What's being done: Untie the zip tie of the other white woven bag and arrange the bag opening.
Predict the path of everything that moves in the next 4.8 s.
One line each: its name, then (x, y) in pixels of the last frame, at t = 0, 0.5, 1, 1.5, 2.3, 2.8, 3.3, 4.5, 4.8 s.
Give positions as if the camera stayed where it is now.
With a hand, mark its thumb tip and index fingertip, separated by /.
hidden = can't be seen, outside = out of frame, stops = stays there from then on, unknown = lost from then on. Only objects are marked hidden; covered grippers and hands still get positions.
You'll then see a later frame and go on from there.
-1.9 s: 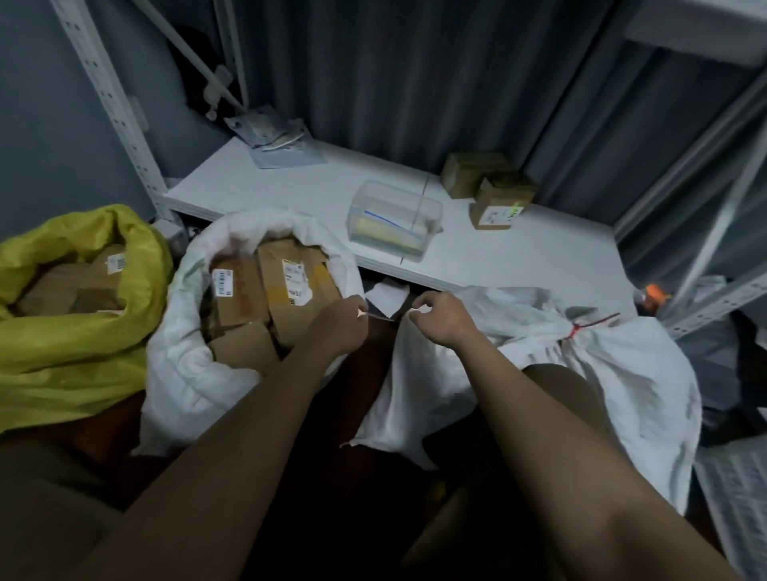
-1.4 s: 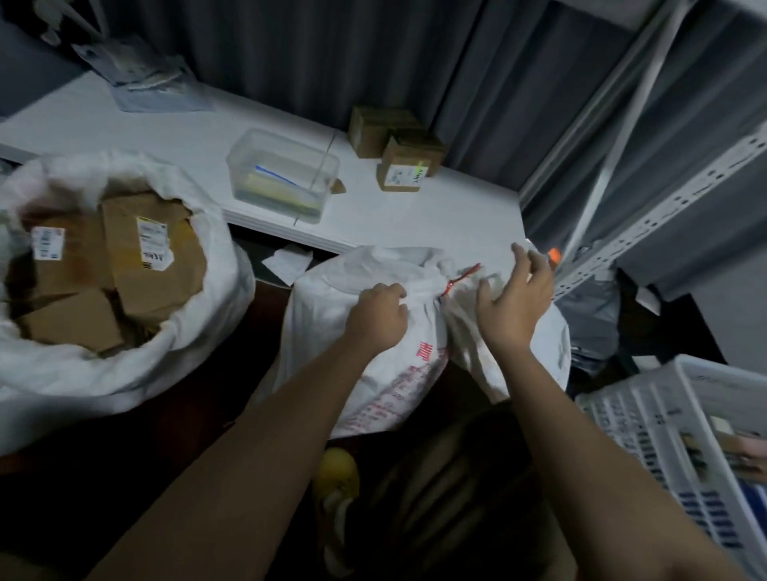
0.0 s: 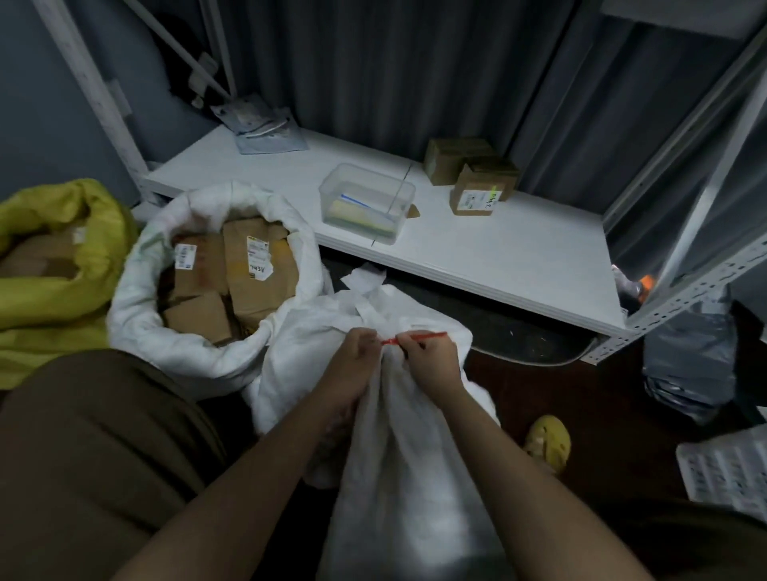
white woven bag with red and blue print: (378, 401) (362, 421) (360, 424) (364, 424) (365, 423) (365, 427) stops
red zip tie: (409, 339) (403, 378) (396, 382) (397, 378) (403, 387) stops
left hand: (378, 339)/(376, 332) (380, 382)/(375, 384) (369, 388)/(367, 391) (376, 394)/(376, 390) (383, 405)/(374, 399) (376, 401)/(376, 399) (381, 400)/(377, 397) stops
right hand: (401, 337)/(394, 354) (392, 376)/(387, 387) (386, 381)/(379, 393) (388, 381)/(385, 392) (394, 390)/(390, 399) stops

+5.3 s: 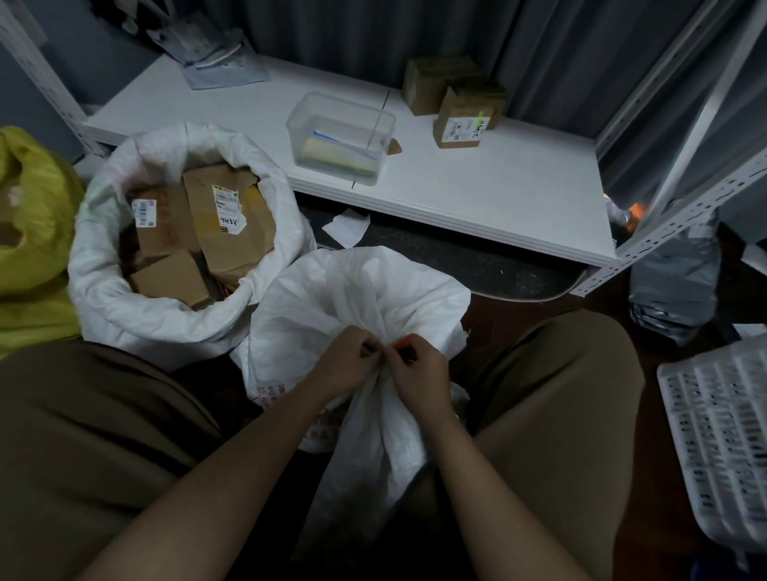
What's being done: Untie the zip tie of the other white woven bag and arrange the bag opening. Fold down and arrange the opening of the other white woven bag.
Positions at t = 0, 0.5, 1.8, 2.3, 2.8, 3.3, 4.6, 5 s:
white woven bag with red and blue print: (366, 383) (363, 388) (364, 386) (368, 383) (371, 381) (371, 376) (359, 337) (359, 337)
red zip tie: (403, 343) (405, 342) (407, 335) (403, 341) (391, 339) (380, 320) (317, 114) (332, 116)
thin white zip tie: hidden hidden hidden (408, 356) hidden hidden (265, 78) hidden
left hand: (383, 351)/(380, 353) (381, 352)/(377, 354) (384, 345)/(388, 349) (390, 344)/(395, 348) (388, 343)/(396, 345) (376, 327)/(381, 318) (285, 69)/(283, 65) (287, 116)/(287, 116)
right hand: (388, 346)/(392, 355) (390, 349)/(394, 356) (391, 341)/(394, 347) (395, 341)/(399, 348) (392, 338)/(387, 341) (408, 328)/(404, 310) (328, 154)/(319, 152) (356, 128)/(347, 128)

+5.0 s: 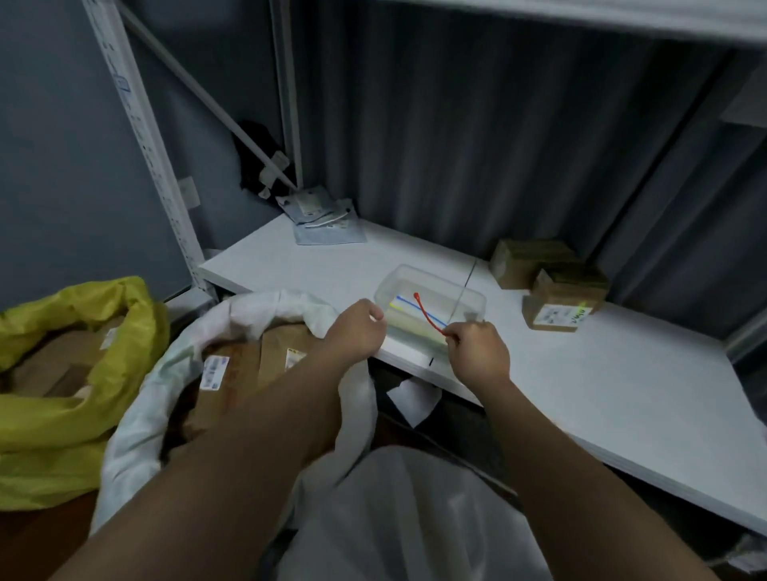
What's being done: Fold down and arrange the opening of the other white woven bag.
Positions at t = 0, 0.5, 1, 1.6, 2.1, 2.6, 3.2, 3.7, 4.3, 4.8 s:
white woven bag with red and blue print: (407, 521) (407, 521) (407, 521) outside (416, 514) (423, 534) (459, 433) (443, 435) (394, 424) (524, 413)
red zip tie: (429, 316) (399, 306) hidden hidden hidden hidden hidden hidden hidden hidden
left hand: (383, 319)/(383, 319) (382, 323)/(389, 322) (371, 489)/(378, 483) outside outside outside (504, 239)/(408, 201) (519, 451)/(445, 22) (34, 490)/outside unknown
right hand: (454, 333)/(443, 329) (419, 333)/(414, 307) (398, 503)/(397, 444) outside (463, 461)/(460, 438) outside/(468, 504) outside outside/(677, 255) unknown

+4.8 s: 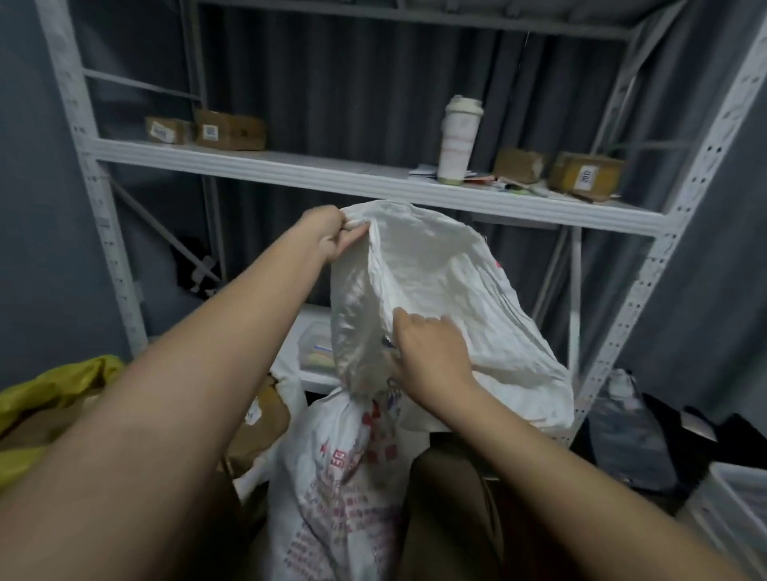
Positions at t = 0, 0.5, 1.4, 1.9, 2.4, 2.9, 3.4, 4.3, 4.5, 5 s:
white woven bag with red and blue print: (395, 383) (334, 342) (356, 264) (355, 268) (346, 260) (347, 287) (352, 299) (334, 305) (327, 301) (321, 307)
left hand: (343, 225)/(356, 221) (187, 157)/(184, 168) (328, 144)/(311, 145) (331, 137)/(328, 138) (350, 168)/(323, 155) (350, 172)/(335, 177) (342, 183)/(331, 168) (336, 178)/(329, 180) (339, 172)/(337, 173) (361, 200)/(343, 206)
right hand: (382, 347)/(403, 331) (366, 198)/(361, 197) (358, 137)/(357, 123) (369, 144)/(364, 131) (364, 151)/(373, 166) (348, 178)/(350, 178) (368, 188)/(359, 182) (420, 201)/(394, 165) (396, 189)/(375, 165) (408, 203)/(396, 199)

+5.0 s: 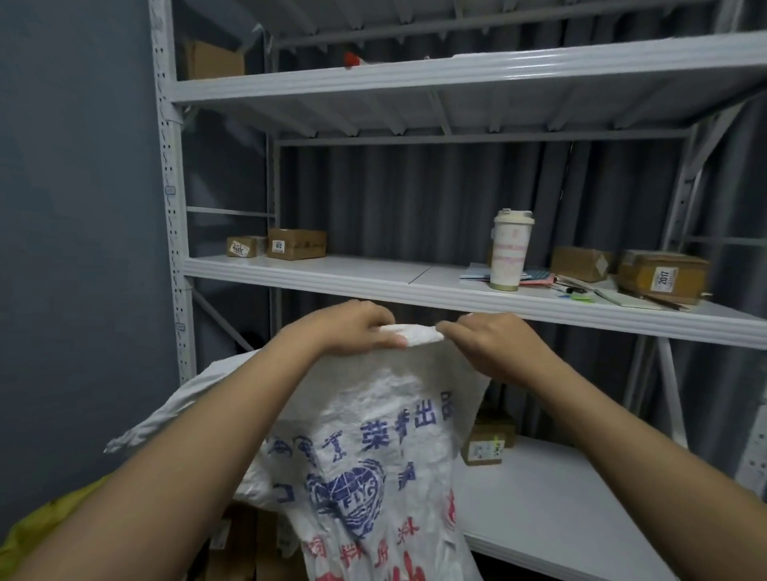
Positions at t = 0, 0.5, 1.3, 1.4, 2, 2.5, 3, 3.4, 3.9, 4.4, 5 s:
white woven bag with red and blue print: (366, 455) (368, 498) outside outside (379, 572) (361, 536) (343, 477) (357, 437) (370, 423) (390, 434) (402, 438)
left hand: (409, 340)/(391, 343) (421, 343)/(404, 342) (447, 418)/(431, 434) (447, 445)/(427, 471) (417, 304)/(399, 333) (418, 371)/(399, 370) (339, 324)/(337, 340) (368, 314)/(349, 323) (404, 320)/(383, 312) (407, 327)/(393, 331) (406, 330)/(393, 333)
right hand: (461, 338)/(448, 332) (440, 335)/(449, 342) (455, 457)/(458, 427) (461, 492)/(467, 470) (459, 363)/(444, 359) (432, 336)/(419, 300) (389, 324)/(346, 304) (413, 313)/(412, 304) (425, 304)/(415, 297) (418, 320)/(409, 307) (418, 336)/(404, 318)

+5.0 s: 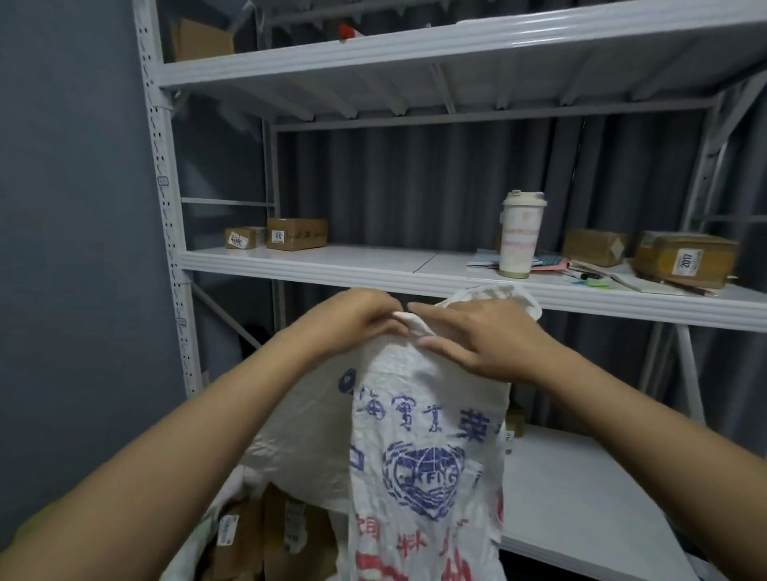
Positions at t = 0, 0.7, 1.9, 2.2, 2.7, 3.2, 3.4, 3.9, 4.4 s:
white woven bag with red and blue print: (407, 443) (409, 432) (437, 446) (428, 459) (434, 508) outside outside outside outside
left hand: (410, 325)/(396, 328) (395, 298)/(391, 301) (398, 312)/(409, 311) (394, 326)/(380, 342) (394, 400)/(392, 413) (376, 462)/(365, 440) (394, 456)/(378, 451) (366, 464)/(350, 447) (330, 479)/(314, 456)
right hand: (423, 332)/(407, 312) (430, 325)/(425, 323) (440, 320)/(439, 313) (453, 342)/(454, 343) (449, 375)/(407, 359) (368, 434)/(376, 425) (405, 425)/(397, 427) (376, 464)/(379, 458) (400, 485)/(396, 486)

